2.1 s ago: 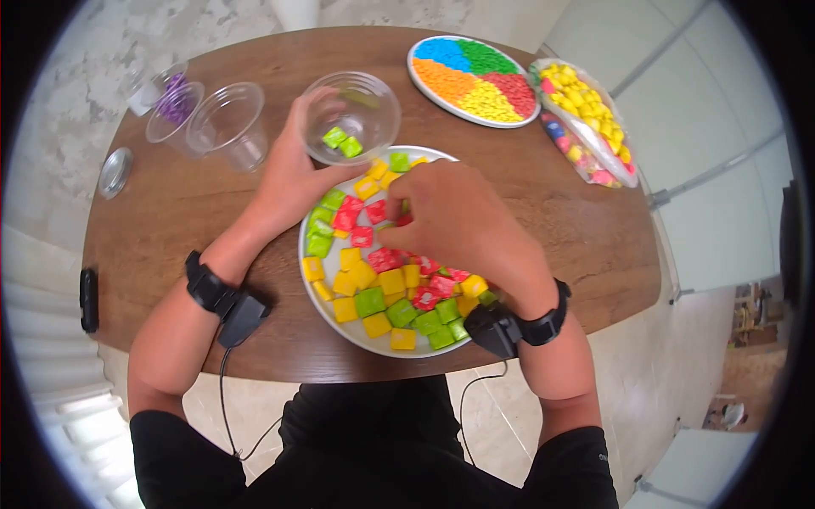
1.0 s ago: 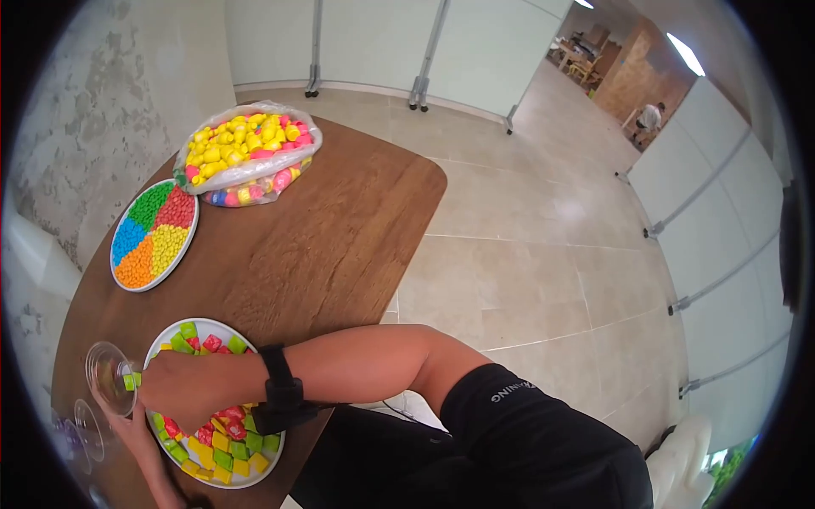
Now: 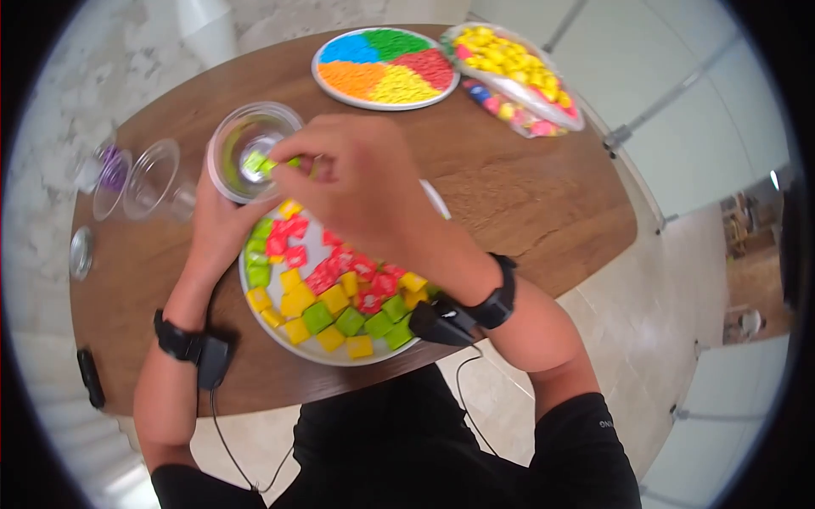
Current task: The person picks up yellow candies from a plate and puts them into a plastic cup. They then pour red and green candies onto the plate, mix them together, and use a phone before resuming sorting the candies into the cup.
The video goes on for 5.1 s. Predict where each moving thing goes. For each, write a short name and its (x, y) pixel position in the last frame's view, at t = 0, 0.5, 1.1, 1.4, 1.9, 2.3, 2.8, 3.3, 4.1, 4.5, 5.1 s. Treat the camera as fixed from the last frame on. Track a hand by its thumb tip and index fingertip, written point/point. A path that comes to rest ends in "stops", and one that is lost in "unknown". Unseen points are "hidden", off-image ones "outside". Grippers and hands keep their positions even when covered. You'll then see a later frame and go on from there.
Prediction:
left hand: (283, 192)/(248, 124) (282, 190)/(242, 120) (273, 192)/(235, 120) (275, 193)/(236, 121) (276, 193)/(233, 121) (276, 191)/(234, 122) (273, 194)/(233, 122) (274, 194)/(234, 122) (273, 188)/(233, 122) (272, 184)/(234, 118) (274, 181)/(232, 112)
right hand: (285, 175)/(285, 169) (274, 198)/(267, 156) (263, 214)/(263, 153) (263, 218)/(261, 155) (325, 145)/(316, 75) unknown

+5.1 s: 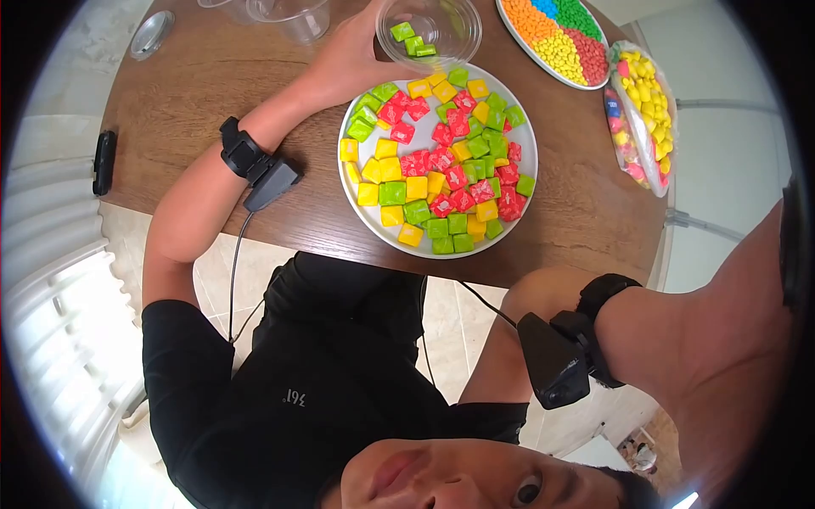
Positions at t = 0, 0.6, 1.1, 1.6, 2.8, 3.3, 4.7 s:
clear plastic cup: (428, 29) (428, 40) (429, 26) (424, 46) (434, 24) (434, 24) (426, 18)

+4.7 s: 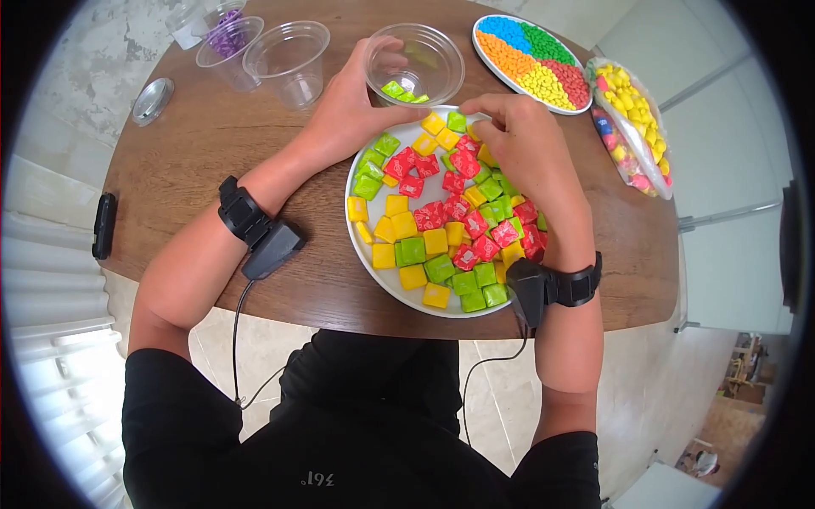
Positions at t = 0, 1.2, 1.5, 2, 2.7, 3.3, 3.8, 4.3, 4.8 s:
green square candy: (456, 122) (464, 113) (490, 87) hidden hidden hidden hidden hidden hidden
green square candy: (497, 143) (497, 143) (497, 143) (497, 143) (497, 143) (493, 143) (459, 94) hidden hidden
right hand: (480, 127)/(471, 115) (475, 109)/(481, 118) (500, 81)/(498, 95) (472, 88)/(461, 93) (510, 133)/(508, 137) (496, 144)/(507, 142) (462, 107)/(470, 104) (504, 132)/(506, 138) (494, 161)/(503, 157)

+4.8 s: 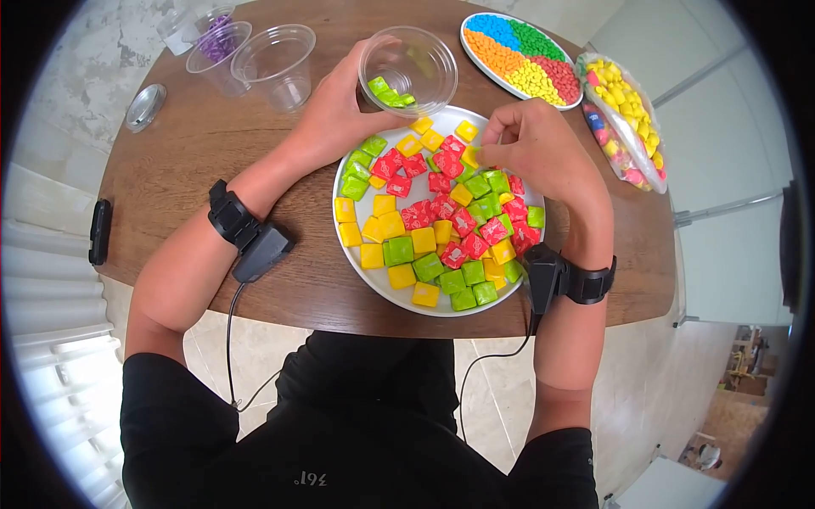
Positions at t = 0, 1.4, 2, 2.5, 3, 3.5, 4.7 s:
right hand: (483, 158)/(493, 154) (515, 154)/(508, 139) (459, 152)/(467, 152) (451, 125)/(452, 125) (450, 169)/(447, 151) (440, 159)/(451, 152) (436, 99)/(433, 113)

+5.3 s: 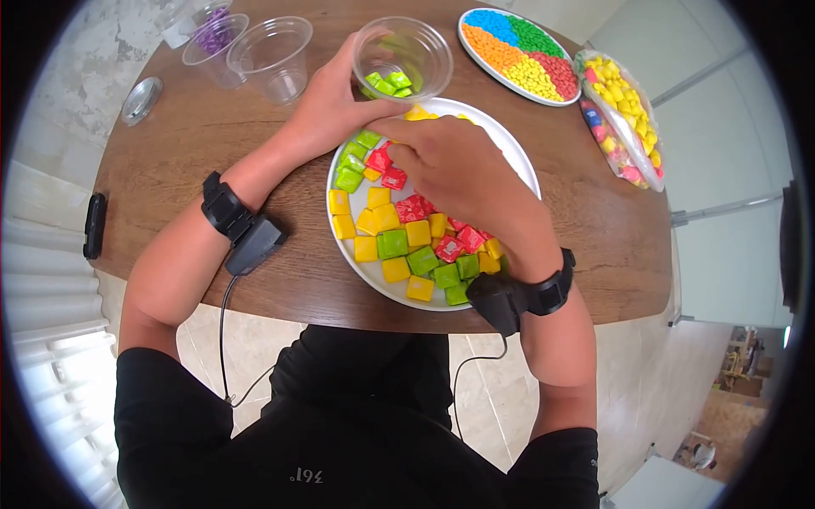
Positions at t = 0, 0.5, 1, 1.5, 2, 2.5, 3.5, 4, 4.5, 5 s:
green square candy: (368, 137) (388, 145) (389, 153) (431, 106) (388, 69) hidden hidden hidden hidden hidden
green square candy: (355, 150) (355, 150) (355, 150) (355, 150) (355, 150) (355, 150) (377, 169) (396, 173) (395, 156) (394, 156)
green square candy: (348, 179) (348, 179) (348, 179) (348, 179) (348, 179) (348, 179) (372, 180) (381, 171) (385, 156) (385, 155)
right hand: (398, 147)/(381, 138) (401, 151)/(394, 137) (404, 158)/(419, 149) (436, 103)/(444, 112) (426, 96)/(414, 86) (366, 183)/(345, 167) (376, 191)/(378, 168) (381, 185)/(399, 165) (390, 175)/(406, 161) (390, 171)/(401, 154)

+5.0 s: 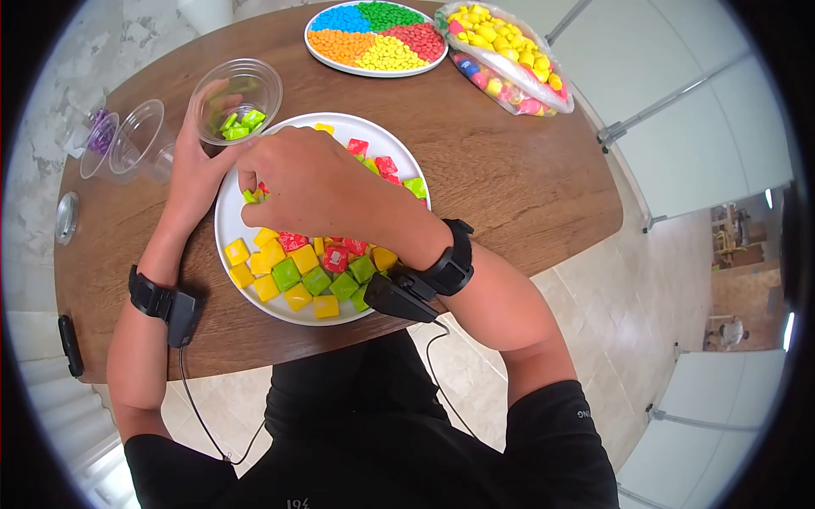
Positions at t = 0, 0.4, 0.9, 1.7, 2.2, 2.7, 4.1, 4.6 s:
green square candy: (260, 195) (259, 203) (258, 214) stops
green square candy: (250, 197) (254, 191) (250, 205) (244, 226) (239, 221) (250, 220) (233, 93) hidden
right hand: (256, 211)/(263, 190) (253, 200)/(260, 188) (247, 185)/(255, 180) (258, 231)/(260, 211) (249, 225)/(248, 203) (255, 222)/(258, 206) (231, 165)/(240, 101) (256, 152)/(245, 139)

